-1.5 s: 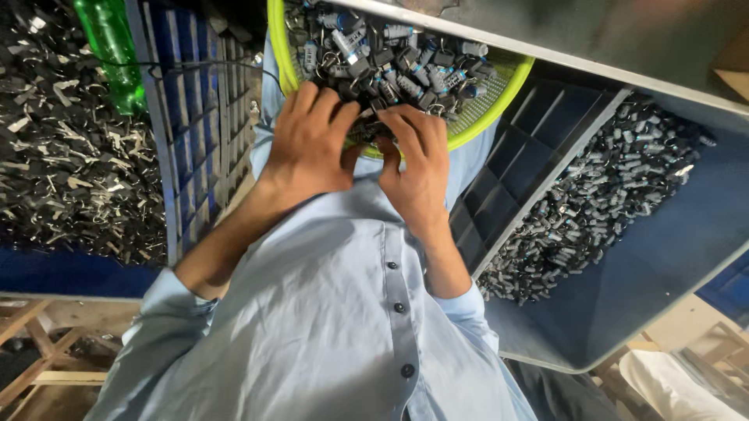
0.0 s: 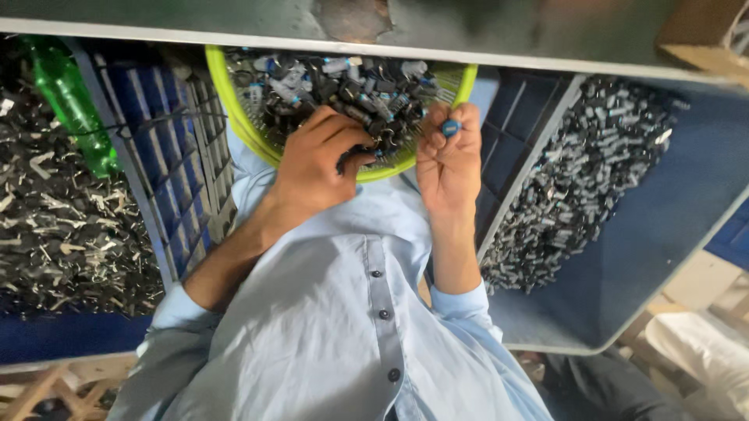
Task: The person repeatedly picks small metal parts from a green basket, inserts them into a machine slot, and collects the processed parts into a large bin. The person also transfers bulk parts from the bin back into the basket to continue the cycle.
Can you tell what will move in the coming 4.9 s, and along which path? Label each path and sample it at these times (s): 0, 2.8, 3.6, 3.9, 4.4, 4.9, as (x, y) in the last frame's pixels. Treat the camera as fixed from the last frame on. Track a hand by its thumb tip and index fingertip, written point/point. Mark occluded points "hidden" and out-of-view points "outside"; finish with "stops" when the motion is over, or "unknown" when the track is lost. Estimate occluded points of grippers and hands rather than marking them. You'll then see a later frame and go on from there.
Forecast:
green plastic basket of small parts: (342, 101) (342, 101) (342, 101) (343, 80) (334, 75) (340, 78)
left hand: (367, 154)/(369, 142) outside/(209, 4) (18, 31)/(65, 33) (246, 111)/(223, 85) (251, 103)/(242, 88) (245, 91)/(240, 77)
right hand: (444, 128)/(454, 118) (531, 79)/(552, 41) (361, 213)/(364, 209) (381, 149)/(387, 141) (370, 129)/(382, 118) (418, 135)/(423, 113)

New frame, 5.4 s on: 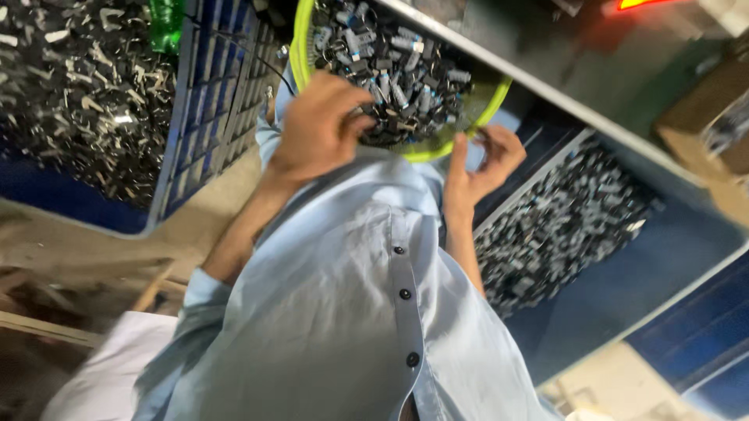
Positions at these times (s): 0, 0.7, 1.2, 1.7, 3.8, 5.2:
green plastic basket of small parts: (394, 80) (386, 55) stops
tangled bunch of black and metal parts: hidden (381, 109) (362, 113) (364, 89) hidden hidden
left hand: (364, 120)/(365, 96) (357, 92)/(374, 82) (364, 105)/(369, 90) (367, 92)/(371, 74) (358, 73)/(338, 77) (351, 85)/(367, 28)
right hand: (455, 134)/(491, 130) (388, 116)/(418, 99) (348, 135)/(391, 95) (404, 106)/(409, 92) outside (445, 94)/(463, 95)

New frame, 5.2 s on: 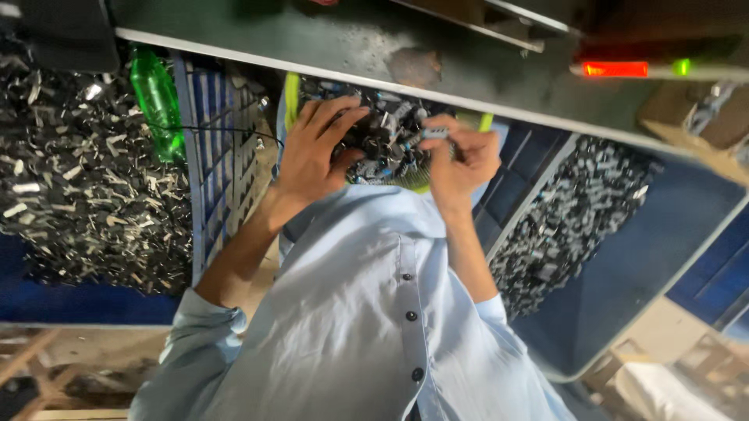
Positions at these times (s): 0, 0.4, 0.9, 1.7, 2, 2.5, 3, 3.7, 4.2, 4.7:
small grey and blue cylindrical part: hidden hidden (366, 119) (393, 131) (447, 110) hidden hidden hidden hidden hidden
left hand: (358, 155)/(364, 109) (355, 133)/(356, 111) (375, 135)/(371, 119) (378, 137)/(373, 128) (370, 135)/(371, 127) (327, 140)/(334, 123) (357, 153)/(370, 125) (353, 147)/(359, 126) (378, 134)/(372, 109) (371, 131)/(376, 108)
right hand: (442, 135)/(460, 136) (426, 100)/(436, 106) outside (397, 134)/(412, 132) (441, 111)/(465, 108) unknown

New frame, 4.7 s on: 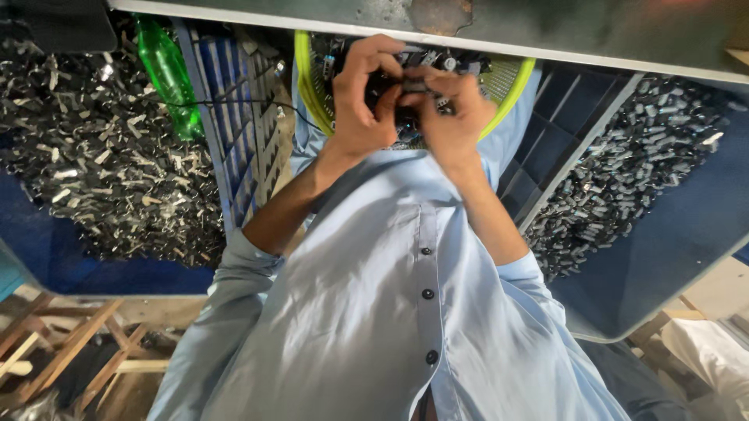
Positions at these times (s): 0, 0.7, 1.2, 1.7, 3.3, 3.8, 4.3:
small grey and blue cylindrical part: (415, 82) (479, 77) outside hidden hidden hidden hidden
left hand: (392, 88)/(395, 61) (367, 124)/(394, 102) (386, 115)/(405, 100) (381, 90)/(389, 88) (396, 128)/(402, 108) (411, 131)/(414, 102) (407, 119)/(409, 101)
right hand: (428, 85)/(436, 84) (478, 78)/(479, 71) outside (487, 18)/(487, 13) unknown

